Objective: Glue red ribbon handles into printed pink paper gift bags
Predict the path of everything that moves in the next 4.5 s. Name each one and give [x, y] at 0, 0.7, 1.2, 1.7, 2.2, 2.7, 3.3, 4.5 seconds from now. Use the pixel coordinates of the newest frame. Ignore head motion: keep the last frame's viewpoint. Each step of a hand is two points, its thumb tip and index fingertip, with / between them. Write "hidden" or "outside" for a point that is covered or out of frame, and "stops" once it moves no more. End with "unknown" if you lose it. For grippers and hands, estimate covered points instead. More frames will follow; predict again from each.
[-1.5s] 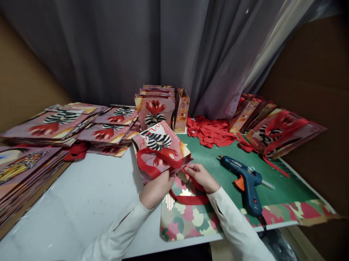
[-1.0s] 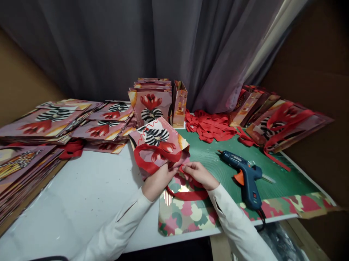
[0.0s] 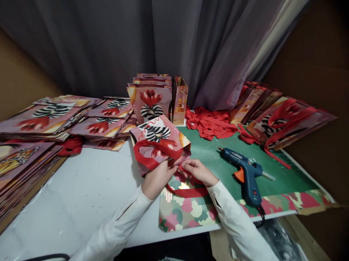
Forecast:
left hand: [176, 166]/[172, 163] [176, 165]/[172, 163] [175, 166]/[172, 164] [176, 165]/[175, 167] [172, 173]/[174, 174] [158, 179]/[163, 172] [161, 179]/[169, 173] [161, 174]/[169, 167]
right hand: [179, 164]/[183, 173] [180, 163]/[183, 170] [179, 162]/[182, 169] [179, 160]/[182, 166] [185, 163]/[177, 151] [184, 160]/[175, 152] [189, 159]/[177, 153] [174, 165]/[172, 165]

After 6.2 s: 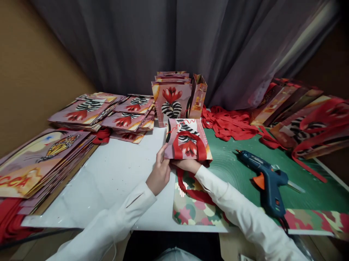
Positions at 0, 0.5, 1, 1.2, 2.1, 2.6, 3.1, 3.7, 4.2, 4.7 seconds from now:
red ribbon handle: [196, 196] [196, 196] [196, 196] [196, 196] [193, 197] [200, 198] [200, 193] [196, 192] [191, 190] [188, 197]
left hand: [167, 164]/[174, 151] [166, 162]/[171, 149] [179, 172]/[182, 166] [179, 169]/[182, 165] [181, 166]/[186, 160] [183, 168]/[186, 160] [183, 166]/[183, 167] [183, 165]/[183, 155] stops
right hand: [165, 157]/[164, 152] [174, 158]/[170, 149] [175, 168]/[174, 162] [186, 170]/[182, 167] [190, 179]/[184, 175] [199, 169]/[194, 164] [202, 157]/[196, 152] [202, 175]/[198, 165] [197, 176]/[194, 162] [187, 184]/[181, 173]

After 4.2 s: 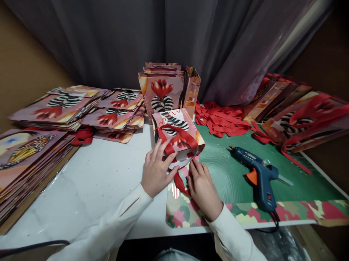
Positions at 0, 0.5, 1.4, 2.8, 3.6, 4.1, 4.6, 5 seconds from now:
blue hot glue gun: [260, 169] [260, 169] [260, 169] [258, 168] [266, 167] [227, 170] [198, 159] [192, 158]
red ribbon handle: [185, 191] [182, 199] [187, 201] [190, 198] stops
left hand: [177, 164]/[177, 154] [177, 164]/[177, 154] [177, 164]/[177, 154] [169, 164]/[171, 156] [171, 163]/[171, 155] [170, 164]/[169, 155] [170, 165]/[170, 153] [170, 165]/[169, 151]
right hand: [191, 176]/[188, 162] [180, 186]/[174, 175] [198, 181]/[190, 172] [249, 168]/[255, 161] [255, 181]/[261, 178] [228, 189]/[222, 177] [208, 173]/[201, 165] [202, 173]/[202, 169]

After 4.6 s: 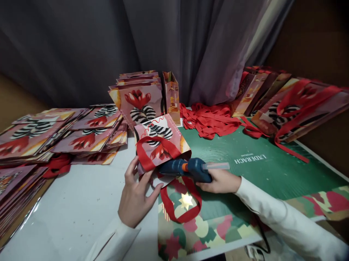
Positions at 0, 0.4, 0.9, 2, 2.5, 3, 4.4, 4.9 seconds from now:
blue hot glue gun: [189, 169] [184, 167] [181, 168] [193, 167] [203, 166] [205, 165] [222, 170] [210, 171]
right hand: [200, 185]/[192, 176] [194, 186]/[193, 182] [192, 187]/[188, 183] [202, 185]/[201, 181] [211, 185]/[213, 185] [210, 182]/[215, 181] [220, 195]/[226, 189] [207, 198]/[213, 193]

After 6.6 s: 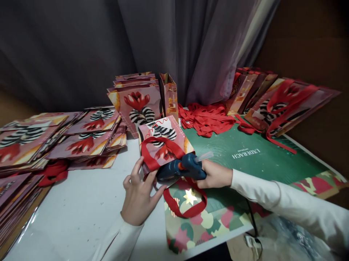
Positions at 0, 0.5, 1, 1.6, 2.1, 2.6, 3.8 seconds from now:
blue hot glue gun: [185, 167] [193, 166] [201, 164] [210, 162] [214, 162] [212, 166] [207, 161]
left hand: [162, 181]/[159, 168] [162, 183]/[159, 170] [163, 183]/[161, 171] [168, 184]/[168, 168] [172, 184]/[172, 169] [172, 182]/[174, 169] [170, 181]/[175, 169]
right hand: [199, 186]/[199, 181] [206, 185]/[204, 181] [212, 185]/[209, 181] [217, 182]/[218, 180] [225, 181]/[226, 179] [226, 180]/[228, 180] [228, 169]/[224, 170]

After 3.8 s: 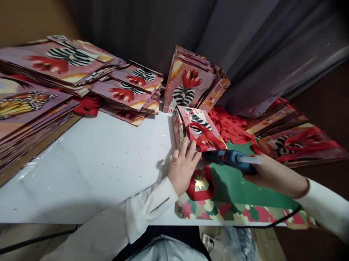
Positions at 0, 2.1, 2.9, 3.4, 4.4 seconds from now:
blue hot glue gun: [230, 159] [255, 167] [246, 169] [248, 171] [245, 168]
right hand: [248, 172]/[244, 172] [248, 182]/[246, 167] [239, 188]/[240, 185] [240, 187]/[238, 186] [240, 181]/[239, 182]

